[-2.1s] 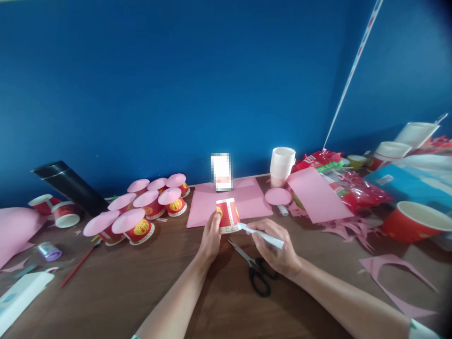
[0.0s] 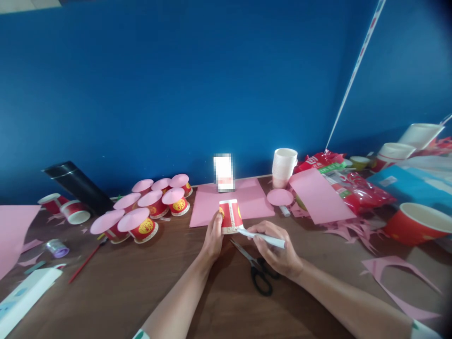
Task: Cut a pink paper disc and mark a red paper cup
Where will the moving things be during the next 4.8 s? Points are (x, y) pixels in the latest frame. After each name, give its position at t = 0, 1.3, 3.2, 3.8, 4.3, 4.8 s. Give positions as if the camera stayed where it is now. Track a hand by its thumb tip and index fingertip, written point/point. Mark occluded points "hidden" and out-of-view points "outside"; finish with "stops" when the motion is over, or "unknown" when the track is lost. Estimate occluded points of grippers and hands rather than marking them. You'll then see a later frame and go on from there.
white marker pen: (263, 238) (265, 229) hidden hidden (257, 218) (257, 219)
right hand: (256, 237)/(249, 233) (259, 230)/(251, 221) unknown

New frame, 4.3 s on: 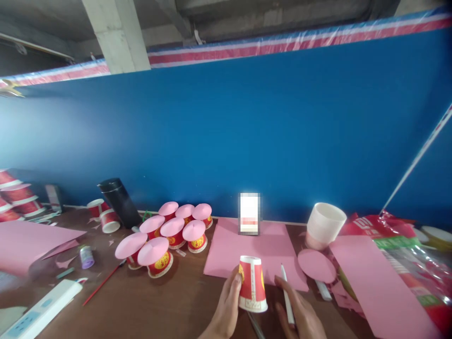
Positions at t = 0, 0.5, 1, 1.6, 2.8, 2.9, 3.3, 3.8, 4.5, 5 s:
red paper cup with white seam: (252, 283) (253, 285) (254, 286) (251, 282) (249, 278) (249, 280) (249, 280) (247, 277) (244, 274) (247, 275)
white marker pen: (287, 294) (287, 295) (287, 294) (287, 295) (287, 293) (286, 293) (287, 294) (295, 298) (291, 290) (290, 291)
left hand: (236, 275)/(240, 266) (239, 276)/(244, 264) (241, 277)/(251, 264) (238, 274)/(246, 263) stops
right hand: (282, 305)/(277, 279) (282, 304)/(278, 279) (281, 303)/(279, 279) (283, 304)/(279, 279) (283, 303)/(279, 278) (283, 302)/(279, 277) (283, 301)/(279, 276) (288, 297)/(285, 273) (284, 289)/(280, 267) (282, 291)/(279, 270)

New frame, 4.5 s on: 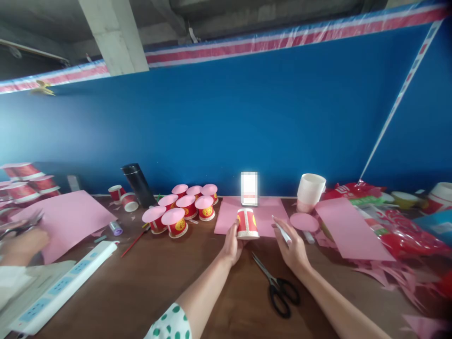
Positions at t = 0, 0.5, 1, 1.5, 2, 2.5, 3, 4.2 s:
white marker pen: (282, 230) (282, 231) (280, 245) (274, 250) (272, 252) (272, 252) (274, 253) (275, 250)
right hand: (277, 230)/(274, 217) (276, 232)/(273, 219) (277, 244)/(272, 237) (271, 252)/(264, 244) (268, 252)/(261, 242) (268, 252)/(260, 243) (270, 252)/(262, 245) (272, 249)/(265, 243)

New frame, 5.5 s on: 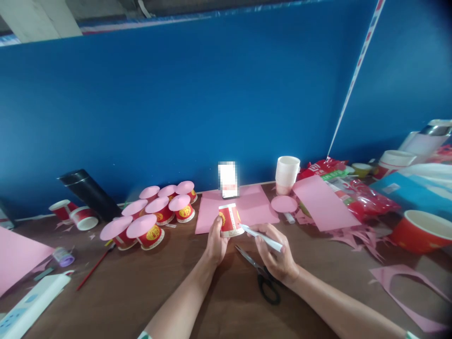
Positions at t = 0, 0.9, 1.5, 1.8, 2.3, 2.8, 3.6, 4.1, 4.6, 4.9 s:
white marker pen: (263, 238) (260, 242) (259, 242) (261, 240) (261, 241) (259, 241) (262, 238) (260, 235) (267, 223) (267, 224)
right hand: (258, 237)/(252, 233) (254, 239)/(248, 237) (254, 239)/(249, 238) (256, 238)/(251, 238) (255, 239)/(250, 237) (254, 240)/(249, 237) (256, 238)/(252, 236) (256, 235)/(251, 226) (261, 222)/(257, 214) (261, 224)/(258, 216)

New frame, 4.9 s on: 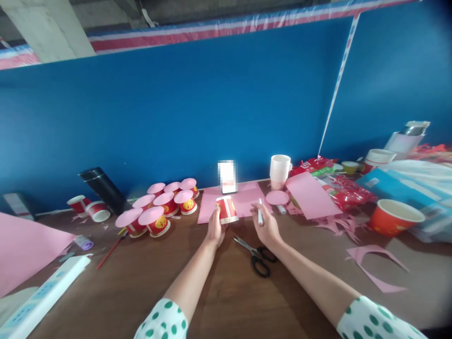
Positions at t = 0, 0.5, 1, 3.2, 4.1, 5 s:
white marker pen: (260, 213) (256, 243) (264, 220) (252, 227) stops
black-handled scissors: (256, 254) (255, 255) (295, 238) (285, 233) stops
left hand: (219, 207)/(227, 203) (211, 206)/(222, 203) (214, 207)/(224, 203) (225, 208)/(230, 212) unknown
right hand: (255, 213)/(252, 206) (253, 252)/(246, 240) (263, 222)/(253, 213) (247, 226)/(243, 223) stops

